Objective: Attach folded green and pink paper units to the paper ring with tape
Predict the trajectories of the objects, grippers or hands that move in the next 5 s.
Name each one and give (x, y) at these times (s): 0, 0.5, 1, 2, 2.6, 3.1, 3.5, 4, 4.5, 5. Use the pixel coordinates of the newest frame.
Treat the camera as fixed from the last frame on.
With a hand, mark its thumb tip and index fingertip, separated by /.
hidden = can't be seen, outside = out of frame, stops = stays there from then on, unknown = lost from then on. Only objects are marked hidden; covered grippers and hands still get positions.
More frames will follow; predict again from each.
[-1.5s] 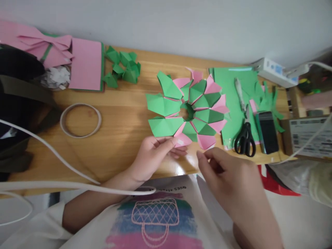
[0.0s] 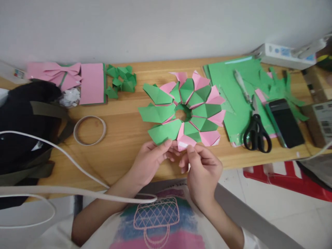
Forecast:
green and pink paper ring: (182, 113) (182, 114) (186, 114) (189, 112) stops
left hand: (176, 141)/(179, 150) (170, 153)/(178, 153) (192, 144)/(190, 149) (193, 141)/(194, 145) (192, 142)/(194, 146) (191, 141)/(193, 146) (189, 143)/(194, 143) (190, 147)/(194, 143) stops
right hand: (188, 144)/(184, 158) (185, 149)/(182, 154) (191, 151)/(189, 156) (196, 148)/(195, 151) (197, 147)/(195, 151) (196, 146)/(194, 150) (195, 148)/(193, 147) (195, 147)/(192, 146) (195, 148)/(191, 147) (194, 147)/(192, 150)

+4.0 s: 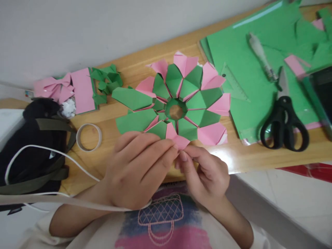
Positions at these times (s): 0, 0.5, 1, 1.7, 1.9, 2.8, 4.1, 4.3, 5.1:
green and pink paper ring: (176, 109) (176, 109) (176, 109) (176, 109) (176, 108) (176, 108) (173, 114) stops
left hand: (169, 159)/(176, 153) (171, 159)/(176, 151) (174, 159)/(175, 151) (173, 152)/(176, 151) (172, 151)/(176, 150) (168, 147)/(174, 149) (39, 100)/(51, 106) (28, 101)/(42, 112) (162, 155)/(164, 153)

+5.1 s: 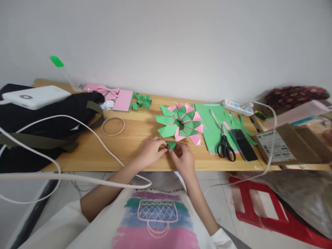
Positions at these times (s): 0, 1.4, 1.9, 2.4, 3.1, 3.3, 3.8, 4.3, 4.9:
green and pink paper ring: (179, 124) (179, 124) (179, 124) (179, 124) (180, 124) (177, 123) (170, 118) stops
folded green paper unit: (172, 145) (181, 158) (191, 161) (187, 159) (156, 163) (154, 159) (161, 148) (171, 149) (170, 152)
white tape backing scrap: hidden (184, 151) (195, 155) (191, 153) (162, 158) (160, 154) (167, 143) (176, 145) (175, 149)
right hand: (169, 150)/(173, 147) (185, 160)/(188, 151) (196, 163)/(201, 153) (195, 160)/(197, 153) (200, 140)/(197, 146) (187, 136)/(188, 140) (179, 133)/(180, 141) (180, 145)/(177, 144) (176, 149)/(175, 146)

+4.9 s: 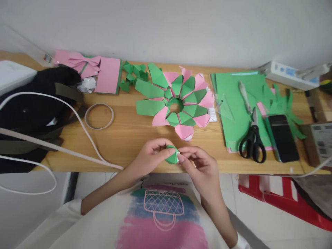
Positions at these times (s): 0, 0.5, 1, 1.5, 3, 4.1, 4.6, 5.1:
folded green paper unit: (172, 155) (172, 158) (177, 162) (178, 164) (189, 161) (178, 167) (133, 171) hidden
white tape backing scrap: (177, 156) (178, 158) (182, 159) (184, 162) hidden hidden hidden hidden
left hand: (175, 150)/(175, 155) (174, 151)/(173, 158) (176, 156)/(179, 162) (178, 159)/(182, 167) (182, 167)/(188, 169) (177, 165)/(182, 173) (120, 174)/(128, 178) unknown
right hand: (179, 156)/(179, 151) (184, 166)/(181, 160) (188, 166)/(184, 160) (192, 171)/(186, 166) (189, 169)/(190, 175) (193, 175)/(196, 187) (146, 175)/(145, 189) (80, 88)/(88, 90)

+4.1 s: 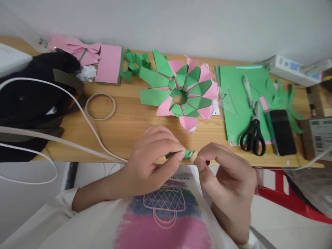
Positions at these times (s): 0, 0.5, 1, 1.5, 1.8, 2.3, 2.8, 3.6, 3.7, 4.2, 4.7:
folded green paper unit: (184, 155) (141, 156) hidden hidden hidden (188, 215) (200, 203) (183, 172) (180, 165) (186, 165) (176, 150)
left hand: (183, 153)/(188, 160) (128, 158)/(136, 162) unknown
right hand: (198, 163)/(201, 173) (153, 161)/(153, 174) (81, 74)/(90, 77) (59, 65)/(71, 63) unknown

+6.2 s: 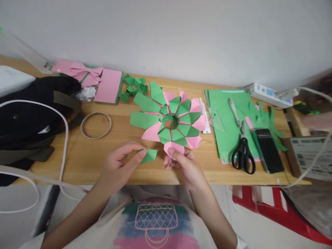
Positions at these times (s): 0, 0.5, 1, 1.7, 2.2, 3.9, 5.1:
green and pink paper ring: (170, 122) (171, 129) (173, 125) (172, 126) (170, 126) hidden hidden
folded green paper unit: (148, 156) (152, 177) (156, 177) (157, 176) (161, 173) (126, 155) (133, 154)
left hand: (145, 152)/(146, 155) (150, 172)/(150, 178) (153, 170)/(156, 177) (154, 168)/(156, 174) (157, 167)/(160, 173) (122, 156)/(128, 157) (129, 154)/(132, 157)
right hand: (168, 148)/(167, 155) (175, 163)/(175, 162) (182, 149)/(190, 145) (185, 143)/(184, 150) (179, 146)/(181, 157) unknown

